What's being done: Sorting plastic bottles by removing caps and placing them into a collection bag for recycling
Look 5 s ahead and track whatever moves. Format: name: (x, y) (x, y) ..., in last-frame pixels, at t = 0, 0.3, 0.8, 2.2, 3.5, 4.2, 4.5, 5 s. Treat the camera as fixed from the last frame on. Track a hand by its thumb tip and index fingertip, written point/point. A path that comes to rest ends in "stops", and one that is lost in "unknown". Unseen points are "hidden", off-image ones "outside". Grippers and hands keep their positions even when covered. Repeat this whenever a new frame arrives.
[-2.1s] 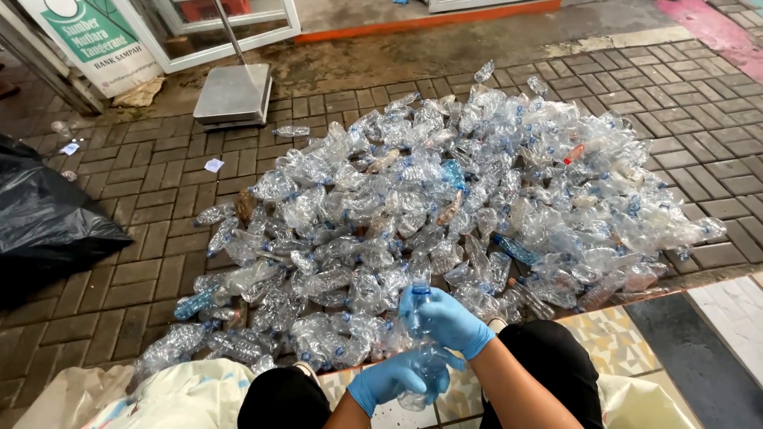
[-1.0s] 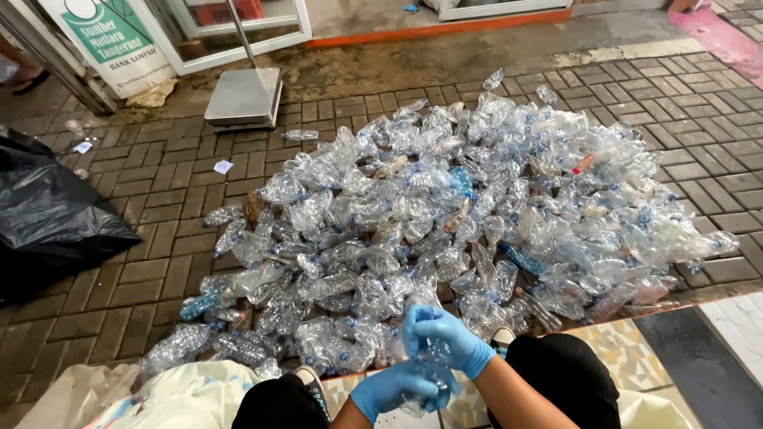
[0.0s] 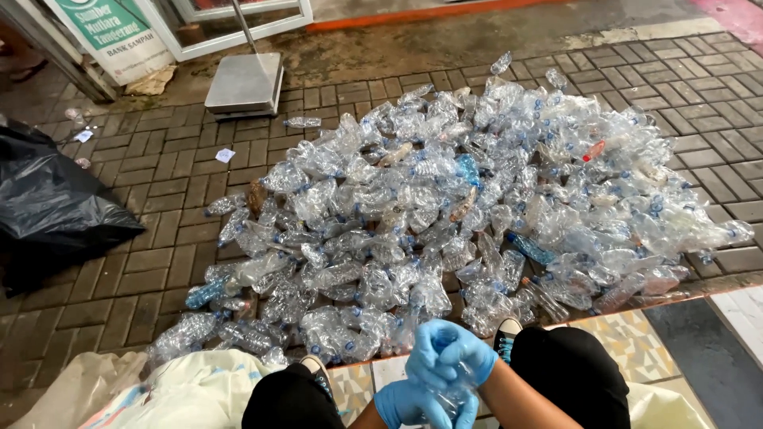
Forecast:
clear plastic bottle: (451, 381) (450, 355) (438, 348) (407, 330) (423, 339) (412, 354) (408, 358) (499, 312)
left hand: (449, 422)/(458, 420) (463, 375)/(475, 386) (456, 354)/(458, 362) (426, 344)/(422, 326) (438, 356)/(437, 351) (415, 382)/(415, 380) (412, 383)/(409, 380) (437, 344)/(431, 310)
right hand: (441, 356)/(426, 356) (425, 319)/(431, 326) (411, 302)/(419, 313) (398, 295)/(392, 307) (406, 307)/(407, 316) (410, 346)/(410, 346) (400, 352)/(403, 349) (525, 257)/(517, 263)

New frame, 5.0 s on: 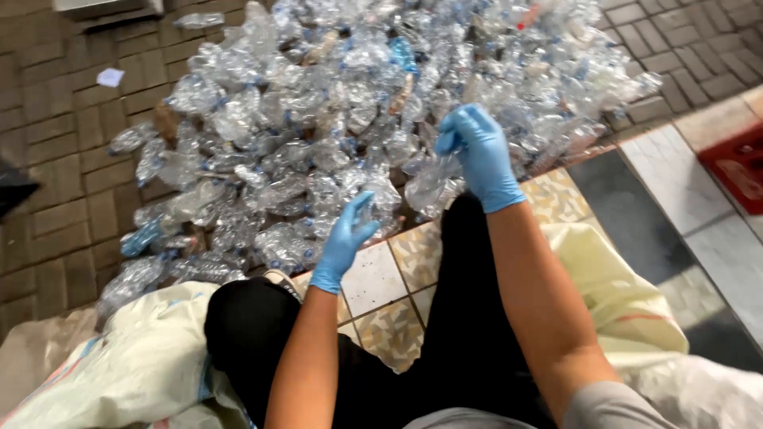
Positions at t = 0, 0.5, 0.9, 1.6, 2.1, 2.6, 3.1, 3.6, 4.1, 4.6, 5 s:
clear plastic bottle: (434, 176) (634, 288) hidden hidden hidden hidden hidden hidden hidden hidden hidden
pale yellow woven sack: (608, 298) (608, 298) (608, 298) (624, 282) (641, 288) (690, 291) (736, 316) (648, 303) (618, 278) stops
left hand: (382, 221)/(372, 192) (374, 262)/(360, 234) (368, 267)/(355, 238) (583, 280)/(588, 261) (540, 259)/(539, 239) (562, 237)/(608, 204) (611, 284)/(653, 232) (569, 282)/(577, 253) (418, 147)/(378, 93) (300, 185)/(286, 175) (267, 210)/(246, 192)
right hand: (453, 115)/(447, 124) (648, 260)/(645, 256) (618, 283)/(612, 276) (727, 293)/(724, 286) (761, 328)/outside outside outside (747, 306)/outside (604, 157)/(600, 111) (365, 198)/(365, 195) (324, 255)/(327, 250)

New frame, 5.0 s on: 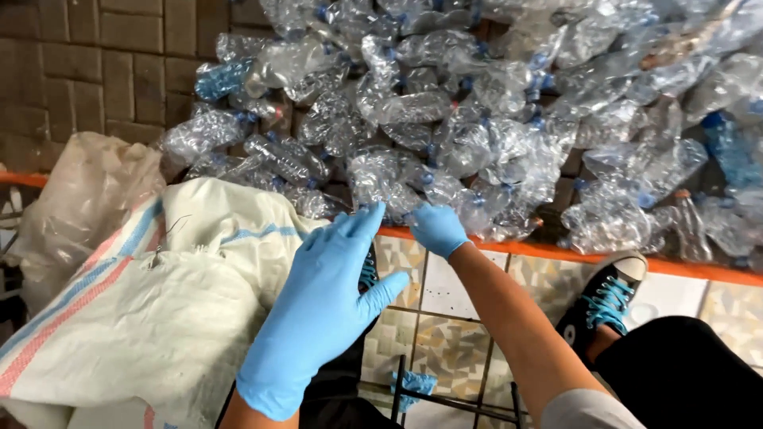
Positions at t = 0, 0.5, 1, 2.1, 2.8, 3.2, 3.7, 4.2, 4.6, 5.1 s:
clear plastic bottle: hidden (413, 199) (523, 236) (576, 344) (537, 394) (560, 414) (525, 289) (548, 378) (535, 321) (508, 290)
left hand: (403, 272)/(378, 202) (416, 289)/(407, 230) (531, 302)/(569, 187) (650, 301)/(626, 292) outside outside/(615, 421) (600, 278)/(588, 299) outside (620, 322)/(594, 321) (585, 284)/(577, 299)
right hand: (415, 222)/(421, 215) (406, 216)/(408, 197) (522, 206)/(524, 174) (532, 349)/(526, 350) (578, 355)/(494, 310) outside/(525, 425) (507, 267)/(509, 252) (520, 362)/(516, 305) (487, 335)/(489, 318) (484, 308)/(475, 244)

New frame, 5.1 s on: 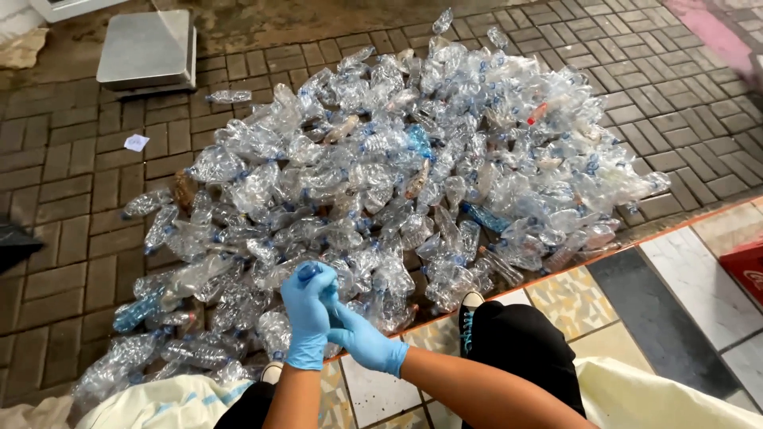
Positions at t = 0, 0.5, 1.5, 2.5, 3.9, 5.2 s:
clear plastic bottle: (322, 307) (341, 335) (358, 271) (658, 383) hidden hidden
left hand: (332, 276)/(333, 284) (344, 312)/(347, 315) (351, 260)/(347, 267) (653, 410)/(642, 354) (417, 329)/(431, 312) unknown
right hand: (327, 334)/(311, 304) (346, 353)/(336, 362) (358, 303)/(363, 303) (674, 408)/(690, 383) (570, 319)/(562, 293) (344, 326)/(326, 311)

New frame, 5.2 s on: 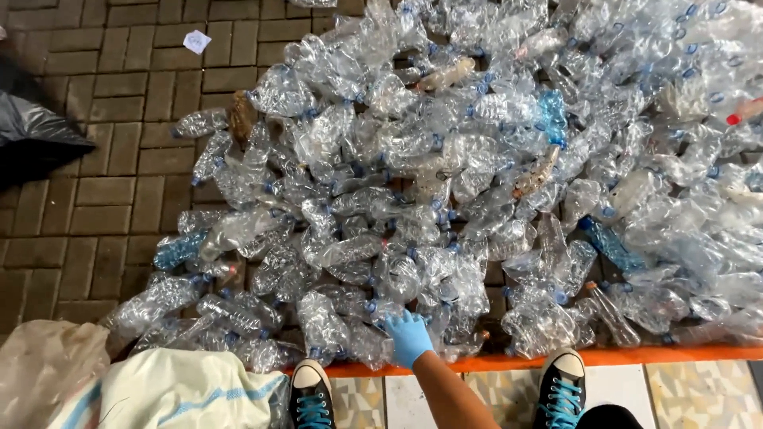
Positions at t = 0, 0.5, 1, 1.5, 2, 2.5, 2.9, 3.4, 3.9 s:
clear plastic bottle: (427, 330) (414, 324) (419, 370) outside outside outside outside outside outside
right hand: (404, 345)/(386, 317) (417, 337)/(415, 332) (401, 344)/(408, 337) (502, 403)/(447, 374) outside outside/(476, 428) outside outside outside

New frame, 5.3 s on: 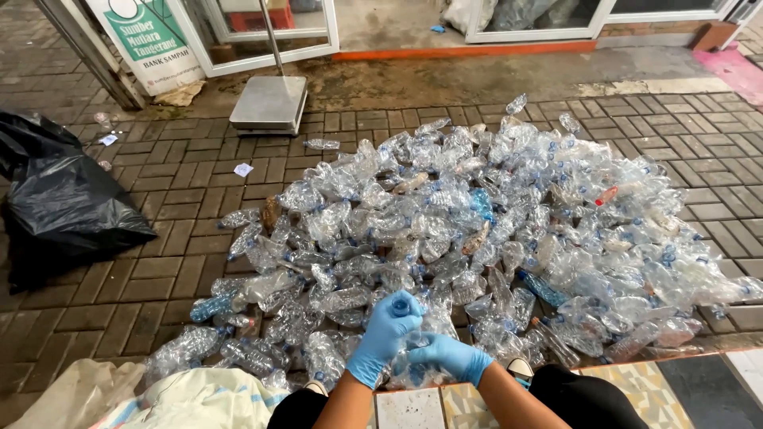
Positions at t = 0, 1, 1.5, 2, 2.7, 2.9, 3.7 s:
clear plastic bottle: (412, 342) (403, 359) (404, 357) (413, 334) (407, 314) (406, 312) (422, 345)
left hand: (418, 321)/(416, 315) (416, 331)/(411, 327) (417, 328)/(416, 327) (420, 310)/(418, 308) (408, 292)/(412, 282) (406, 284)/(411, 278) (430, 330)/(437, 321)
right hand: (405, 356)/(396, 346) (407, 354)/(393, 335) (396, 350)/(386, 343) (401, 335)/(408, 345) (387, 341)/(393, 333) (389, 331)/(398, 322) (426, 351)/(409, 341)

